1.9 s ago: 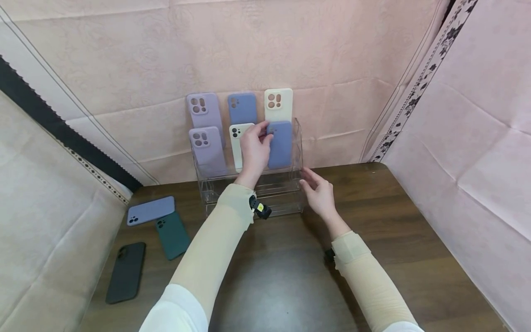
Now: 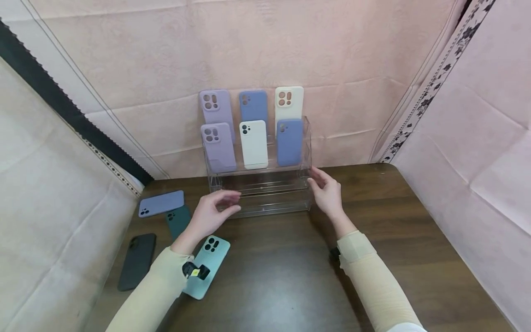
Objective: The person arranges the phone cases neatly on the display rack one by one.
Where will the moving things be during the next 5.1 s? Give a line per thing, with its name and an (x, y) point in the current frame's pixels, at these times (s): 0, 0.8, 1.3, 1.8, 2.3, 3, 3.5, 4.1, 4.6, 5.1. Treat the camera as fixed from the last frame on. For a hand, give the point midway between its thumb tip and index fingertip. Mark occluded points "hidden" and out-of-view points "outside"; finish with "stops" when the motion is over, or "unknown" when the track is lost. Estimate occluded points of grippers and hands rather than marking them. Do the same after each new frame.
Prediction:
turquoise phone case: (208, 265) (208, 265) (205, 267) (206, 267) (207, 266) (207, 258) (208, 232) (213, 178) (218, 164) (220, 158)
left hand: (239, 202) (212, 243) (213, 246) (215, 247) (215, 247) (214, 235) (208, 216) (207, 163) (212, 150) (215, 145)

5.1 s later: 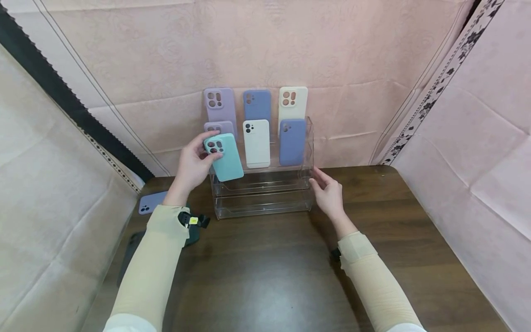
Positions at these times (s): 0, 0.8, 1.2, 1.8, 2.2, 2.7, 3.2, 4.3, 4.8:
turquoise phone case: (224, 157) (227, 171) (225, 170) (226, 169) (225, 169) (222, 169) (222, 170) (221, 174) (221, 174)
left hand: (219, 143) (223, 159) (221, 159) (219, 157) (219, 157) (217, 155) (217, 155) (196, 169) (165, 212)

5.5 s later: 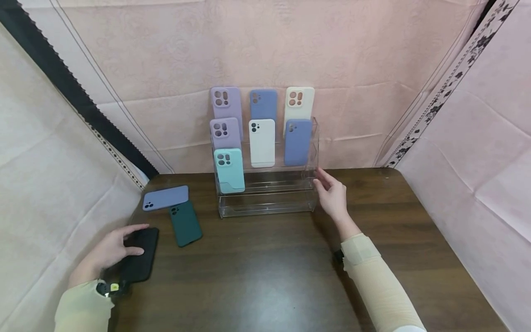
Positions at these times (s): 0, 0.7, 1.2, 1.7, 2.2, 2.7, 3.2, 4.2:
black phone case: (140, 255) (140, 258) (138, 256) (140, 247) (165, 226) (221, 199) (252, 174) (264, 167)
left hand: (146, 239) (146, 240) (139, 234) (141, 224) (166, 204) (219, 180) (249, 157) (264, 152)

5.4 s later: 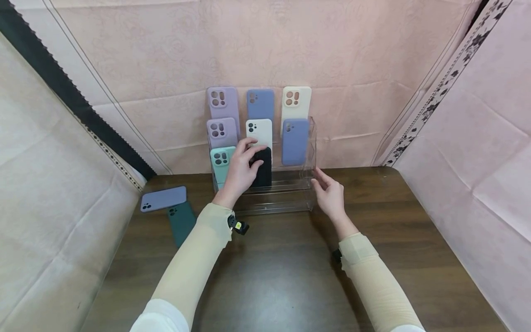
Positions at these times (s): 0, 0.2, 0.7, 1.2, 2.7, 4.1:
left hand: (262, 153) (260, 154) (223, 170) (180, 196) (174, 212) (175, 217)

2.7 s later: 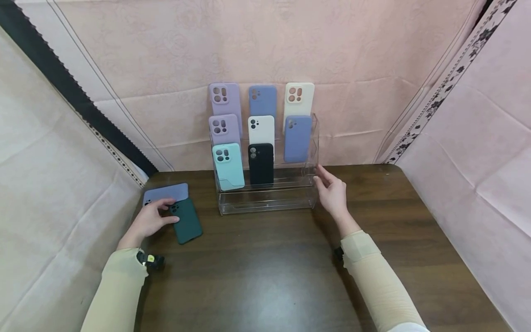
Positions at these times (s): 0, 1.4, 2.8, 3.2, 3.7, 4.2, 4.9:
dark green phone case: (186, 221) (186, 226) (196, 203) (235, 194) (272, 181) (287, 162) (299, 163)
left hand: (176, 209) (177, 214) (181, 189) (221, 180) (264, 166) (283, 148) (300, 147)

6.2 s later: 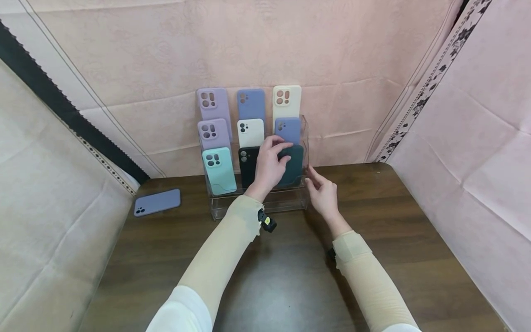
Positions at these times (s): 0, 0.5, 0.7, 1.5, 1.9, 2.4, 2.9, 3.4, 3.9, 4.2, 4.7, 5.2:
blue phone case: (158, 202) (158, 202) (158, 202) (158, 202) (158, 202) (151, 202) (156, 204) (151, 201) (148, 201) (147, 203) (147, 199) (169, 206)
left hand: (289, 150) (286, 152) (281, 153) (181, 183) (142, 196) (145, 202) (148, 206) (139, 204) (131, 203) (135, 204) (132, 198) (168, 196)

